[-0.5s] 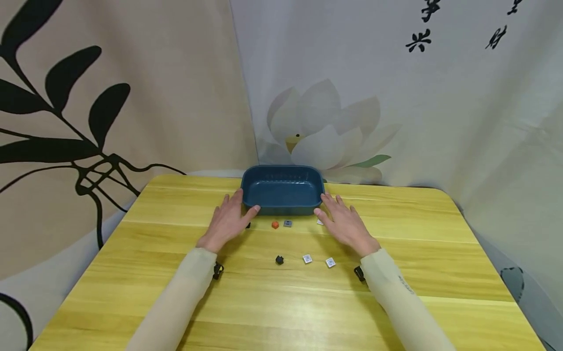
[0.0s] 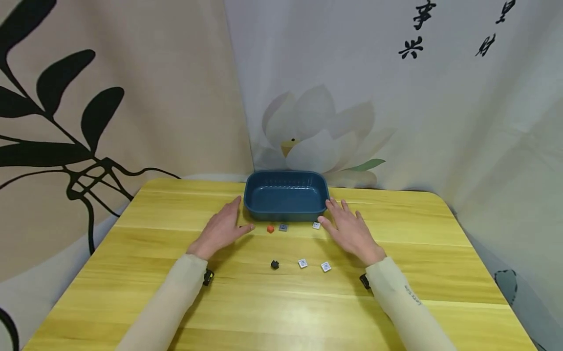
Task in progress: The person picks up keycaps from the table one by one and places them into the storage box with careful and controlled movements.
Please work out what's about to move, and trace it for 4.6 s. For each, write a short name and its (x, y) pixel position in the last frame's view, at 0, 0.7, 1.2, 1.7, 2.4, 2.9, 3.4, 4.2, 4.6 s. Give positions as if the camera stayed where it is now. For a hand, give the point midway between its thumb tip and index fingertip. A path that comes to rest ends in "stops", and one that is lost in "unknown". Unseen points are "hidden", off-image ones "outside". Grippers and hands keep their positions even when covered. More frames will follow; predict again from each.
black keycap: (241, 229) (238, 229) hidden hidden hidden (263, 208) stops
left hand: (243, 212) (238, 231) (261, 203) (266, 198) (265, 203) (271, 233) (278, 270) (269, 249) (271, 207)

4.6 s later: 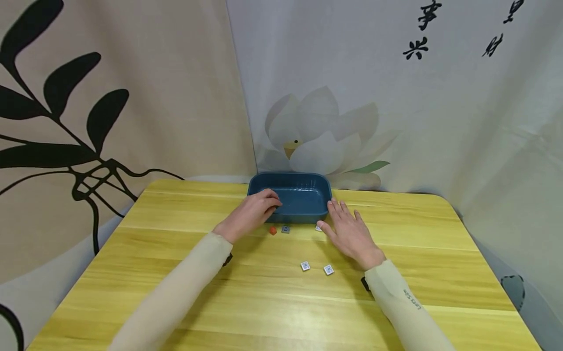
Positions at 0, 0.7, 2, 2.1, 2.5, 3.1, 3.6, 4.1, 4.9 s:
left hand: (273, 209) (279, 205) (279, 246) (278, 247) (275, 246) (262, 244) (271, 219) (274, 203) (269, 192)

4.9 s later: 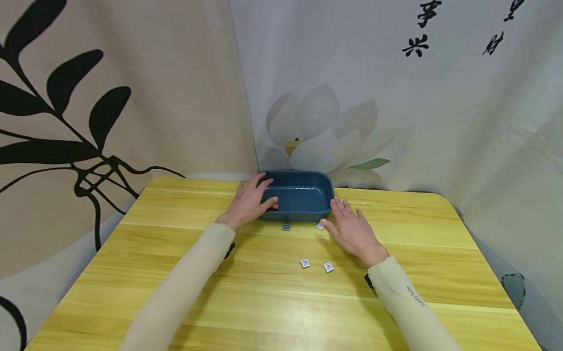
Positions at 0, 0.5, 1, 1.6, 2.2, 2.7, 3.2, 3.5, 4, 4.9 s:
black keycap: hidden hidden hidden hidden (357, 194) hidden hidden hidden (307, 209) (307, 209)
left hand: (270, 190) (259, 196) stops

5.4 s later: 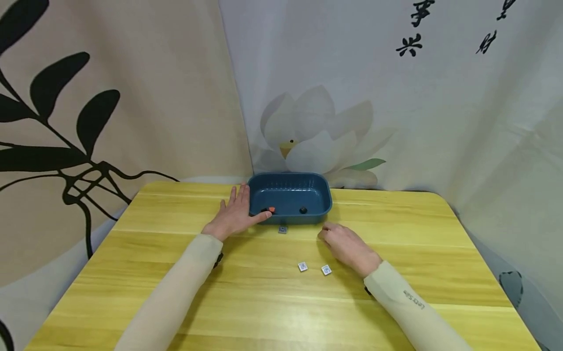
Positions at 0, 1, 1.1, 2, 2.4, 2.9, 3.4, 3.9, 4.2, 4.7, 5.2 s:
white keycap: hidden (332, 207) (331, 204) hidden hidden (315, 209) stops
right hand: (317, 239) (323, 208) (321, 204) (307, 199) (305, 200) (304, 199) (292, 214) (275, 237) (271, 241) (273, 241) (281, 243)

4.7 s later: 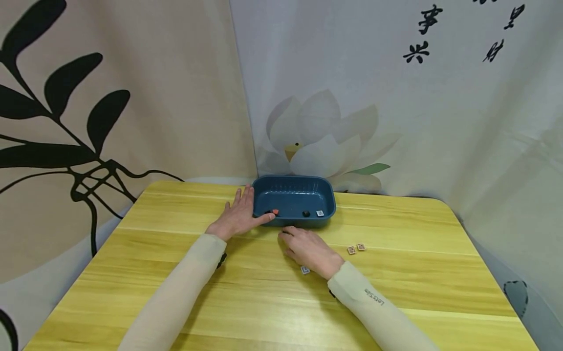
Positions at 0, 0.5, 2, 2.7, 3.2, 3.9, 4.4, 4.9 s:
gray keycap: hidden hidden (302, 224) (307, 208) (305, 200) (301, 209) (298, 215) (298, 215)
right hand: (277, 243) (285, 245) (298, 228) (301, 209) (298, 200) (291, 203) (294, 197) (312, 195)

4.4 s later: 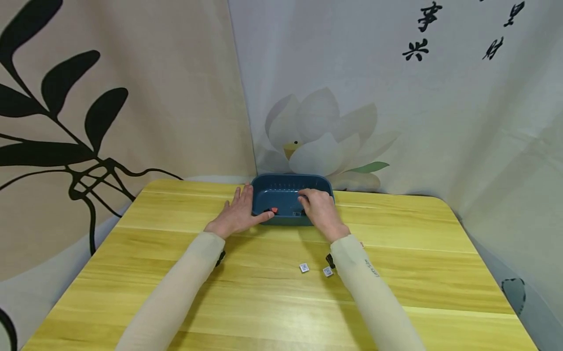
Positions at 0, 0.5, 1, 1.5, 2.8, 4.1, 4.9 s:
pink keycap: (360, 245) (360, 245) (360, 245) (360, 245) (363, 248) (357, 230) (325, 199)
right hand: (292, 196) (311, 194) (329, 204) (339, 223) (354, 251) (347, 232) (315, 201)

